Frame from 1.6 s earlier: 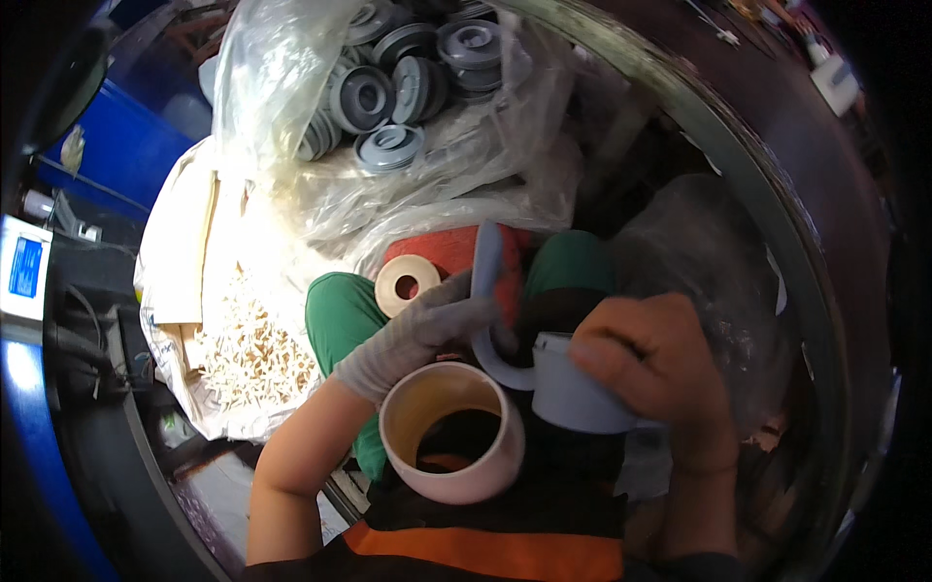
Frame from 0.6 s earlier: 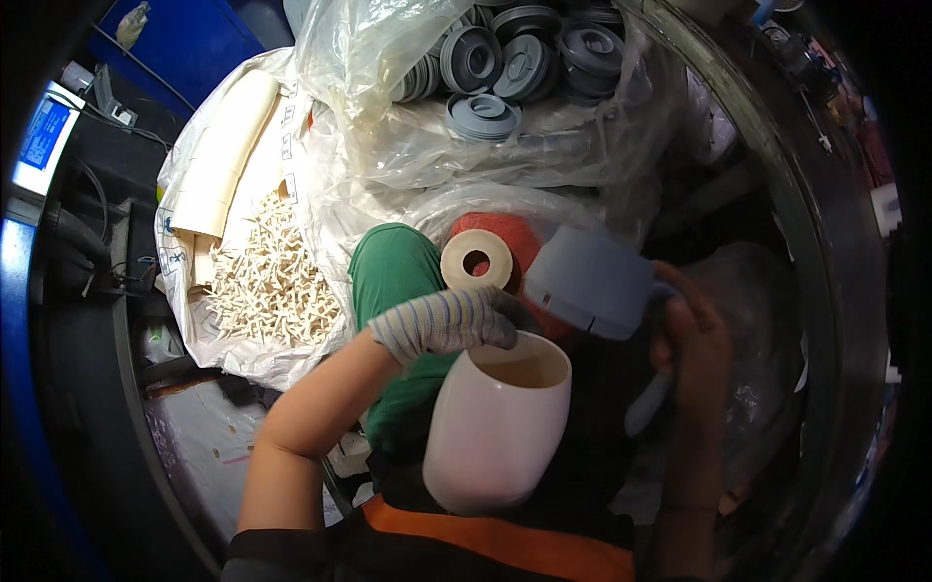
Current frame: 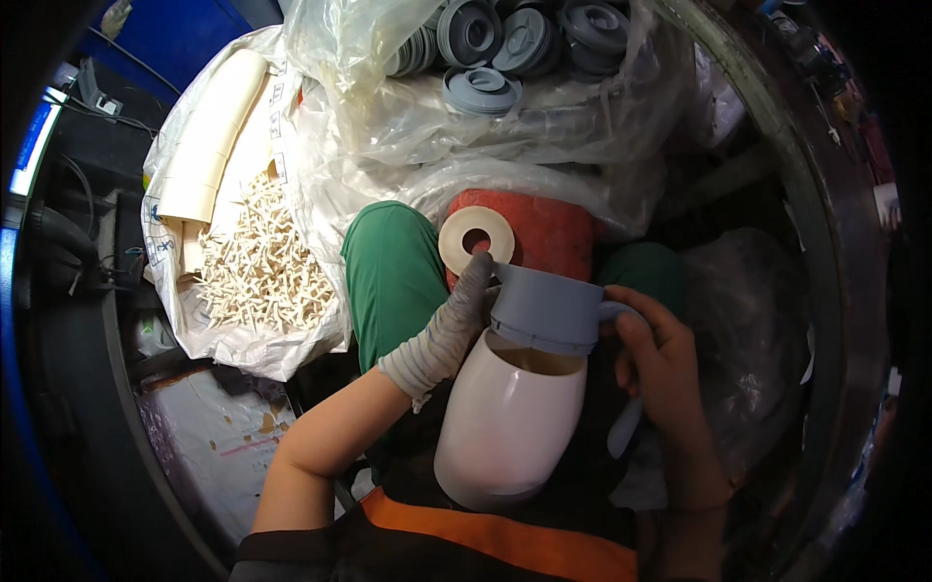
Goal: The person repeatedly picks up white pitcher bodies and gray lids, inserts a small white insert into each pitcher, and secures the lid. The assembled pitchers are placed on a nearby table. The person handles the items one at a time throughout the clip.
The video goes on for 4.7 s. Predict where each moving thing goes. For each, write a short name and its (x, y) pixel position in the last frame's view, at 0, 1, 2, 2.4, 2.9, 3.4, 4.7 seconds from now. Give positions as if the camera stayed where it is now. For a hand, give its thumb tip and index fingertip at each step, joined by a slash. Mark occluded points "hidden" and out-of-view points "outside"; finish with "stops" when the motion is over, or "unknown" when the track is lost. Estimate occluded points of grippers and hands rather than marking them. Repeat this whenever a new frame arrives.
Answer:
white pitcher body: (510, 422) (514, 442) (532, 283) (530, 291) (548, 279) (564, 267) (402, 233)
gray pitcher top with handle: (546, 308) (548, 333) (566, 218) (572, 257) (572, 280) (623, 175) (293, 227)
cream plastic ring: (476, 242) (476, 242) (492, 157) (526, 184) (539, 200) (479, 226) hidden
left hand: (501, 294)/(528, 305) (534, 354)/(562, 319) (479, 213)/(477, 167) (489, 212)/(489, 171) (499, 232)/(506, 192) (494, 225)/(484, 184) (324, 250)/(306, 227)
right hand: (625, 312)/(610, 294) (609, 347)/(600, 332) (596, 277)/(620, 224) (584, 311)/(606, 282) (571, 311)/(590, 292) (649, 273)/(644, 290) (573, 215)/(576, 181)

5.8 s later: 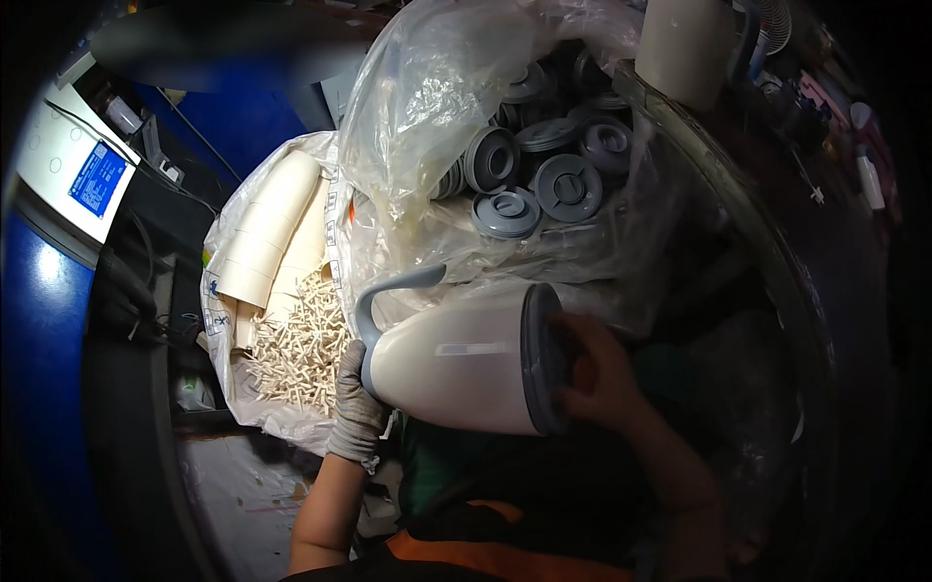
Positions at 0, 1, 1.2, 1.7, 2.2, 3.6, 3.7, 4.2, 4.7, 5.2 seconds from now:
white pitcher body: (454, 361) (471, 401) (485, 421) (533, 481) (872, 341) hidden hidden hidden hidden hidden
gray pitcher top with handle: (370, 359) (364, 371) (372, 378) (473, 386) hidden hidden hidden hidden hidden hidden
round gray lid: (545, 359) (569, 415) (588, 435) hidden hidden hidden hidden hidden hidden hidden
thin white plastic sprue: hidden hidden hidden hidden hidden hidden hidden hidden (204, 430) (220, 411)
left hand: (366, 359)/(361, 341) (345, 365)/(358, 347) (351, 371)/(359, 346) (406, 355)/(427, 353) (483, 368)/(490, 349) (428, 422)/(424, 419) (419, 422)/(418, 420) (308, 399)/(330, 396) (246, 458)/(244, 464) (223, 471)/(220, 469)
right hand: (549, 405)/(556, 322) (564, 438)/(577, 372) (570, 413)/(574, 379) (563, 477)/(565, 436) (874, 409)/(880, 397) (603, 384)/(603, 376) (601, 385)/(602, 377) (599, 386)/(599, 379) (603, 388)/(605, 380) (597, 390)/(597, 384)

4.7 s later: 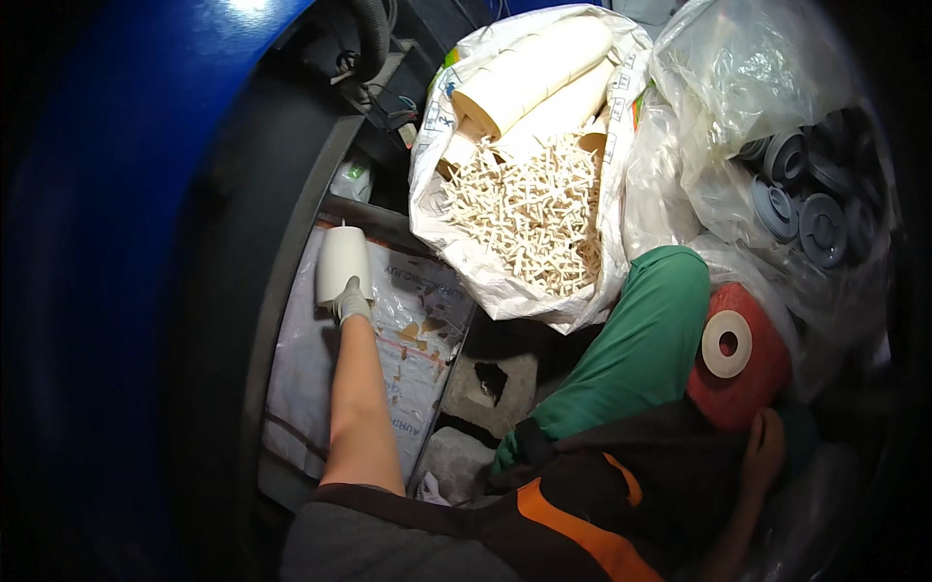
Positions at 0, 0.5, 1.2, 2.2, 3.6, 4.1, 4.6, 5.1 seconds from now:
white pitcher body: (344, 265) (368, 269) (751, 363) (668, 507) (683, 452) (698, 479) (701, 469) (687, 482)
gray pitcher top with handle: hidden hidden hidden hidden hidden (769, 417) (757, 418) (744, 419)
thin white plastic sprue: (344, 224) (378, 213) (803, 375) (708, 450) hidden hidden hidden hidden
left hand: (374, 273)/(367, 277) (341, 274)/(337, 272) (638, 320)/(645, 276) (677, 481)/(686, 453) (714, 390)/(720, 397) (774, 359)/(764, 386) (771, 338)/(762, 383) (755, 397)/(747, 402)
right hand: (761, 420)/(764, 413) (760, 418)/(760, 412) (758, 442)/(788, 428) (683, 516)/(711, 498) (702, 512)/(704, 512) (795, 462)/(792, 437) unknown

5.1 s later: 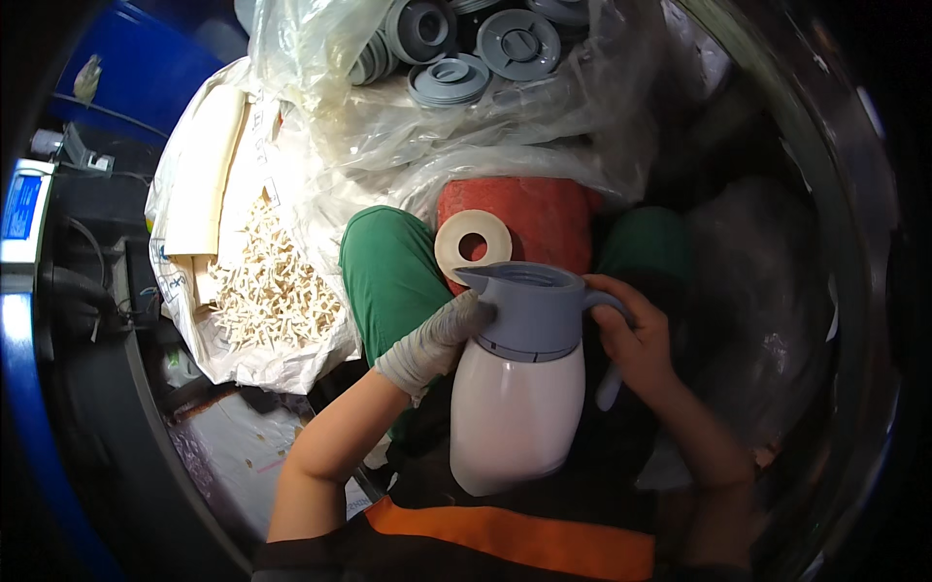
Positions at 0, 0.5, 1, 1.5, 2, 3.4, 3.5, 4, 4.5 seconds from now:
cream plastic ring: (473, 246) (473, 246) (481, 242) (539, 160) (568, 20) (466, 240) stops
white pitcher body: (515, 418) (534, 436) (601, 394) (547, 271) (526, 255) (476, 275) (435, 264) (376, 244) (370, 231)
gray pitcher top with handle: (530, 308) (549, 330) (661, 283) (588, 221) (537, 202) (338, 203) (297, 205) (252, 203) (259, 234)
left hand: (482, 303)/(531, 283) (517, 365)/(541, 308) (502, 262)/(488, 196) (578, 218)/(580, 78) (632, 91)/outside (365, 230)/(389, 217) (319, 235)/(357, 223) (280, 247)/(329, 240) (268, 261)/(307, 247)
right hand: (595, 309)/(584, 281) (592, 319)/(584, 327) (721, 301)/(699, 307) (577, 243)/(596, 188) (591, 265)/(611, 235) (516, 129)/(512, 135) (474, 101)/(475, 99) (454, 43)/(457, 25) (457, 65)/(475, 62)

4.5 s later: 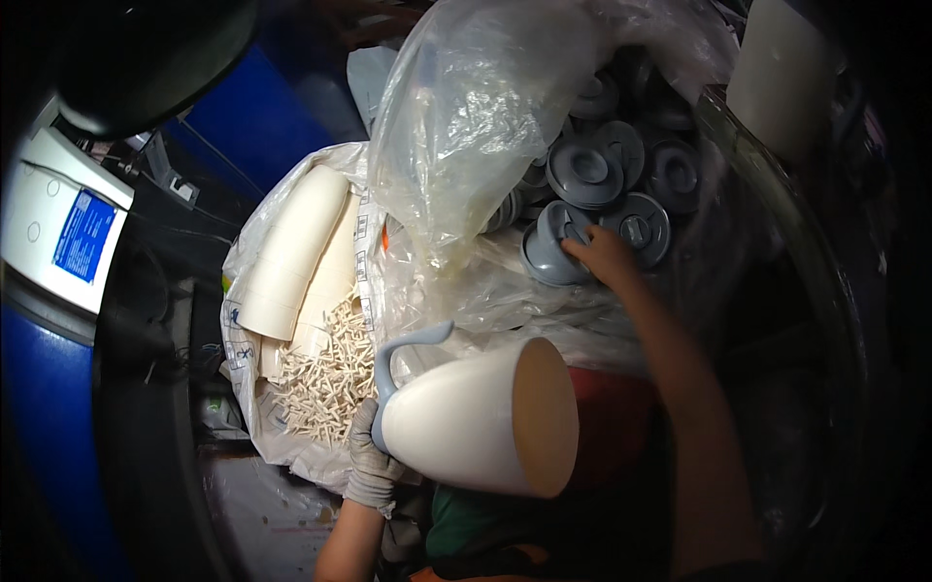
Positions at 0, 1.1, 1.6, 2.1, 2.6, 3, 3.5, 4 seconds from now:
white pitcher body: (478, 419) (490, 464) outside hidden hidden hidden hidden hidden
gray pitcher top with handle: (383, 412) (390, 483) (613, 562) hidden hidden hidden hidden hidden
round gray lid: (566, 231) (577, 447) hidden hidden hidden hidden hidden hidden
left hand: (365, 402)/(402, 394) (366, 429)/(394, 416) (569, 511)/(580, 487) (588, 444)/(606, 420) (582, 453)/(589, 435) (571, 444)/(578, 435) (563, 445)/(569, 442) (553, 451)/(562, 450)
right hand: (573, 240)/(586, 232) (583, 475)/(599, 413) (622, 561)/(643, 513) unknown

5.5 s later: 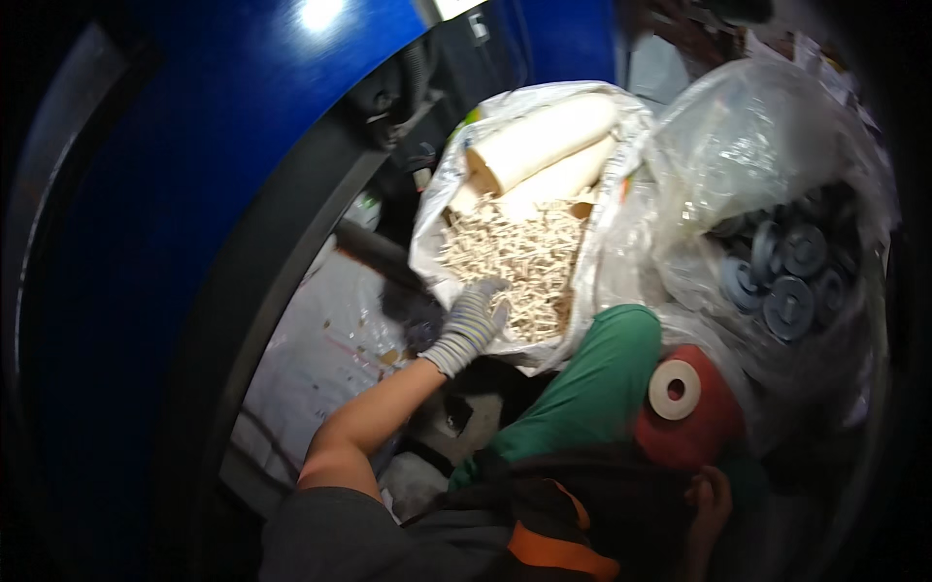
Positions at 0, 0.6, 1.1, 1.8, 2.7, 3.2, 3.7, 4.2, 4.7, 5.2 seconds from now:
white pitcher body: hidden (426, 308) (408, 301) (590, 490) (626, 480) (648, 498) (640, 500) (631, 506) stops
gray pitcher top with handle: hidden hidden hidden hidden hidden hidden (708, 563) (702, 447) (695, 457) (689, 458)
thin white plastic sprue: hidden (398, 281) (400, 259) (657, 440) hidden hidden hidden hidden hidden hidden
left hand: (501, 306)/(499, 290) (419, 329)/(391, 295) (408, 275)/(396, 281) (618, 491)/(634, 471) (671, 436)/(672, 429) (690, 454)/(693, 449) (692, 446)/(698, 452) (705, 384)/(706, 430) (702, 382)/(702, 434) (702, 402)/(699, 447)
right hand: (708, 480)/(707, 469) (703, 486)/(701, 483) (668, 436)/(665, 426) (626, 505)/(651, 493) (649, 562)/(654, 562) (624, 550)/(633, 546) outside (737, 490)/(734, 473) (729, 497)/(728, 480) (720, 495)/(722, 479)

